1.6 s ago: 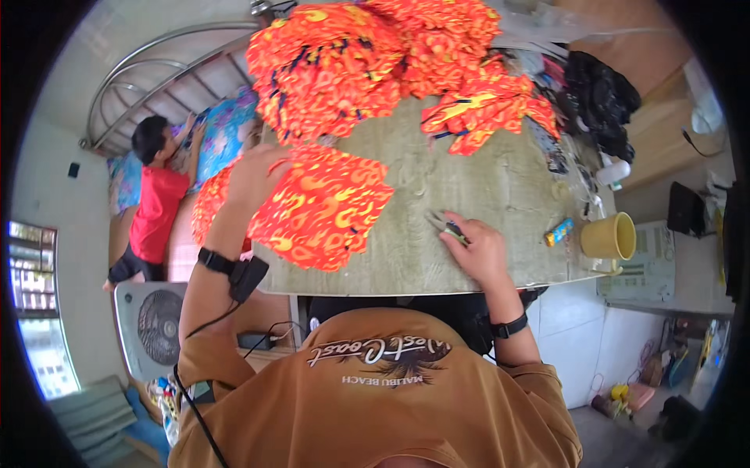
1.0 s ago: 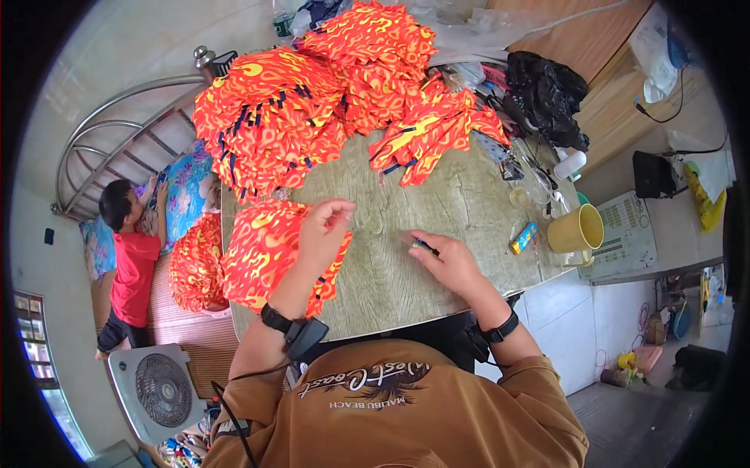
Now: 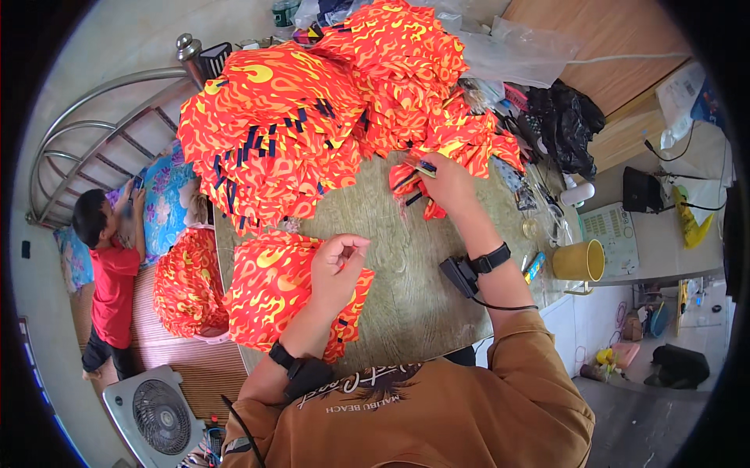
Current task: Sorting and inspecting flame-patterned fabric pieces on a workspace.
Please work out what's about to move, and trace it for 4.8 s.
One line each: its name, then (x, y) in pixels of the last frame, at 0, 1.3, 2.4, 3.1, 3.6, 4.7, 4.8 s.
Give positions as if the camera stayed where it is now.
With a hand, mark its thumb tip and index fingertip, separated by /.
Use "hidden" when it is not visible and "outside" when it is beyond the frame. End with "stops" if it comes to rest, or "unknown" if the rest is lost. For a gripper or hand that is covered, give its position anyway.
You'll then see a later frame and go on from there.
thread snips: (421, 166) (394, 280) (493, 269) (452, 276) (425, 294) (425, 283) (436, 277)
flame-patterned fabric piece: (417, 178) (386, 253) (419, 293) (401, 296) (402, 295) (398, 292) (395, 290)
left hand: (362, 250)/(364, 243) (357, 241)/(357, 236) (367, 254)/(369, 247) (400, 289)/(396, 279) (393, 282)/(388, 277) (378, 268)/(373, 263) (357, 258)/(353, 253)
right hand: (424, 174)/(424, 164) (379, 300)/(394, 268) (473, 268)/(479, 258) (443, 283)/(450, 263) (423, 306)/(421, 283) (423, 295)/(423, 275) (431, 288)/(433, 268)

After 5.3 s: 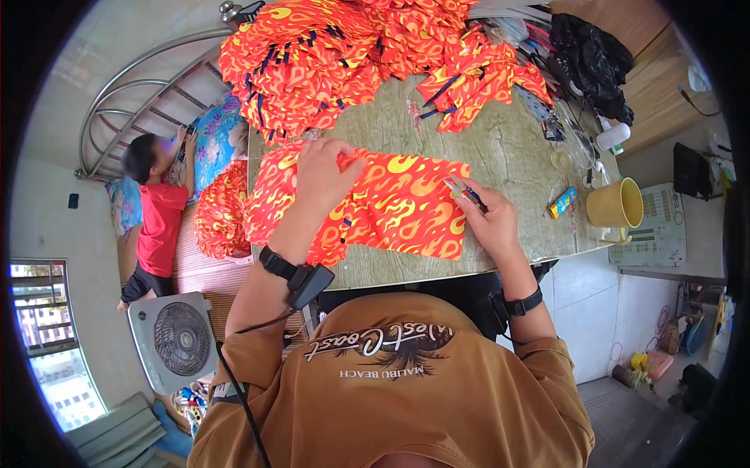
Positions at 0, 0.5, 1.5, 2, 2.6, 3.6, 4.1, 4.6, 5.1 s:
thread snips: (465, 193) (462, 196) (462, 198) (461, 197) (456, 198) (478, 121) (430, 234) (462, 206) (458, 203)
flame-patterned fabric piece: (407, 204) (407, 204) (411, 195) (323, 205) (315, 199) (299, 195) stops
flame-patterned fabric piece: hidden hidden hidden hidden (466, 101) (465, 95) (433, 182) (430, 186) (442, 183)
left hand: (355, 159)/(347, 150) (368, 168)/(358, 159) (388, 167)/(375, 155) (307, 152)/(312, 155) (271, 161)/(264, 148) (370, 168)/(369, 163) (370, 171)/(369, 164) (384, 188)/(382, 174) (428, 197)/(426, 188)
right hand: (458, 201)/(465, 179) (455, 204)/(461, 183) (456, 206)/(461, 183) (456, 207)/(460, 183) (451, 207)/(457, 187) (477, 127)/(479, 111) (426, 238)/(416, 218) (458, 215)/(463, 191) (456, 211)/(458, 192)

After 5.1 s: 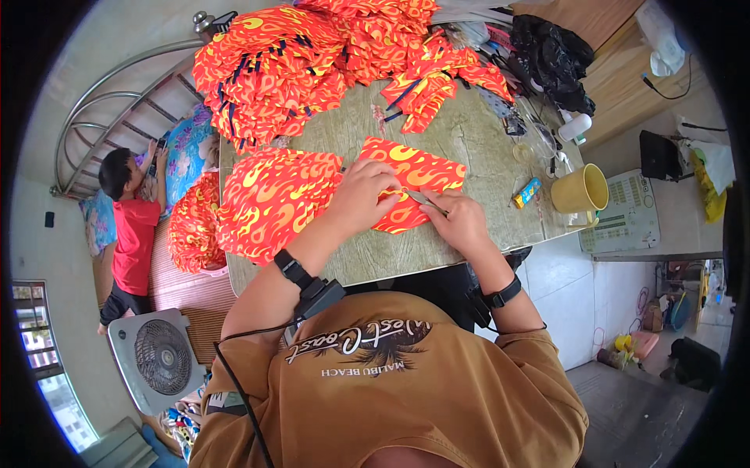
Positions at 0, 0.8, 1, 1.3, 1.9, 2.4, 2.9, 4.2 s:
flame-patterned fabric piece: (408, 181) (412, 182) (412, 182) (403, 184) (399, 179) (293, 216) (271, 218) (261, 201)
left hand: (395, 197)/(393, 188) (397, 189)/(393, 185) (397, 189)/(392, 184) (373, 171)/(368, 165) (364, 164)/(356, 159) (260, 184)/(266, 167) (246, 194)/(242, 185) (266, 180)/(258, 154)

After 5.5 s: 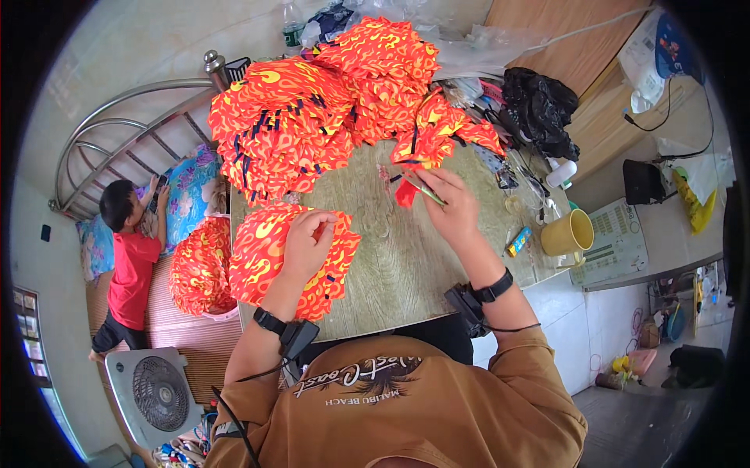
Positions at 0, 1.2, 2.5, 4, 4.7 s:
thread snips: (424, 188) (433, 226) (467, 234) (430, 260) (419, 265)
flame-patterned fabric piece: (416, 175) (403, 230) (407, 266) (396, 271) (398, 264)
left hand: (331, 226)/(332, 220) (376, 237)/(368, 215) (382, 232)/(382, 231) (378, 242)/(376, 226) (388, 248)/(384, 240)
right hand: (424, 195)/(421, 170) (417, 226)/(413, 201) (451, 235)/(445, 215) (424, 270)/(426, 248) (416, 273)/(417, 253)

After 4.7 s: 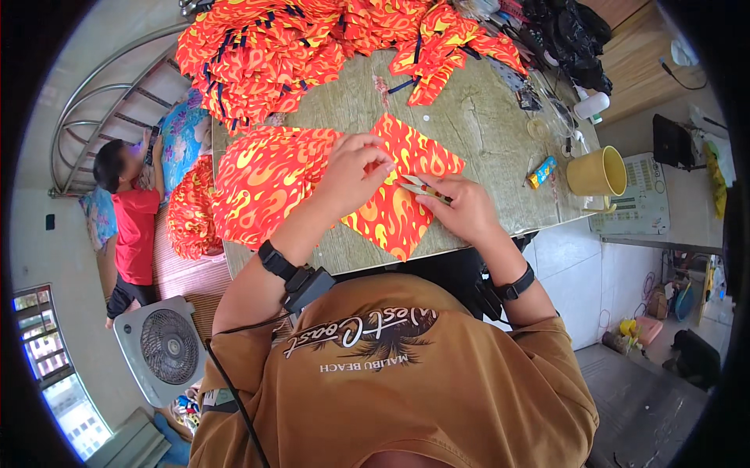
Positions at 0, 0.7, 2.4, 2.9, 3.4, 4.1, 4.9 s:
thread snips: (424, 190) (416, 192) (444, 178) (437, 184) (441, 185) (435, 186) (444, 92)
flame-patterned fabric piece: (398, 187) (399, 187) (397, 189) (389, 182) (310, 210) (272, 193) (267, 188)
left hand: (387, 169)/(383, 161) (391, 172)/(386, 169) (365, 142)/(357, 133) (363, 147)/(356, 135) (330, 162)/(334, 124) (223, 185)/(215, 167) (302, 152)/(300, 143)
right hand: (421, 199)/(422, 175) (413, 200)/(412, 178) (432, 189)/(433, 165) (429, 195)/(430, 169) (435, 197)/(434, 169) (428, 198)/(429, 172) (437, 99)/(448, 83)

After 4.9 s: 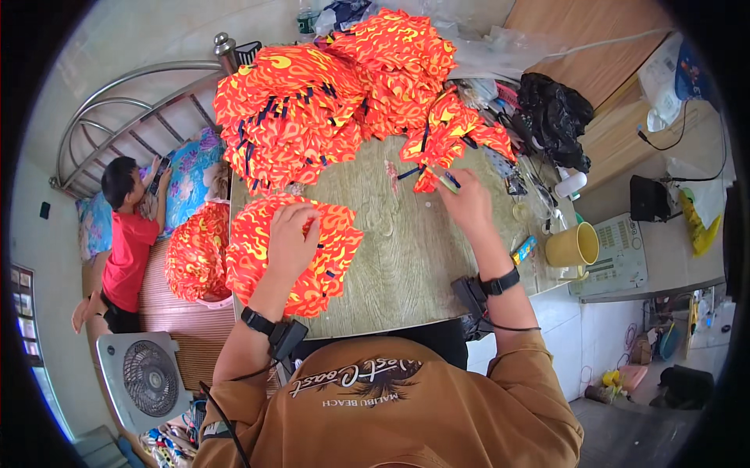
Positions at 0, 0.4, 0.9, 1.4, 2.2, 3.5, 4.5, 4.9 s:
thread snips: (444, 179) (435, 162) (457, 187) (474, 254) (453, 265) (462, 257) (405, 258) (404, 258)
flame-patterned fabric piece: (443, 143) (448, 133) (449, 156) (448, 214) (418, 243) (423, 229) (395, 252) (394, 252)
left hand: (315, 222)/(314, 214) (317, 226)/(316, 218) (317, 224)/(316, 217) (340, 222)/(339, 216) (392, 256)/(403, 238) (379, 248)/(386, 232) (379, 252)/(376, 248) (380, 249)/(376, 245)
right hand: (437, 186)/(448, 171) (430, 166)/(440, 153) (455, 191)/(456, 168) (468, 254)/(468, 236) (439, 264)/(441, 244) (448, 258)/(457, 248) (406, 268)/(406, 250) (404, 267)/(403, 250)

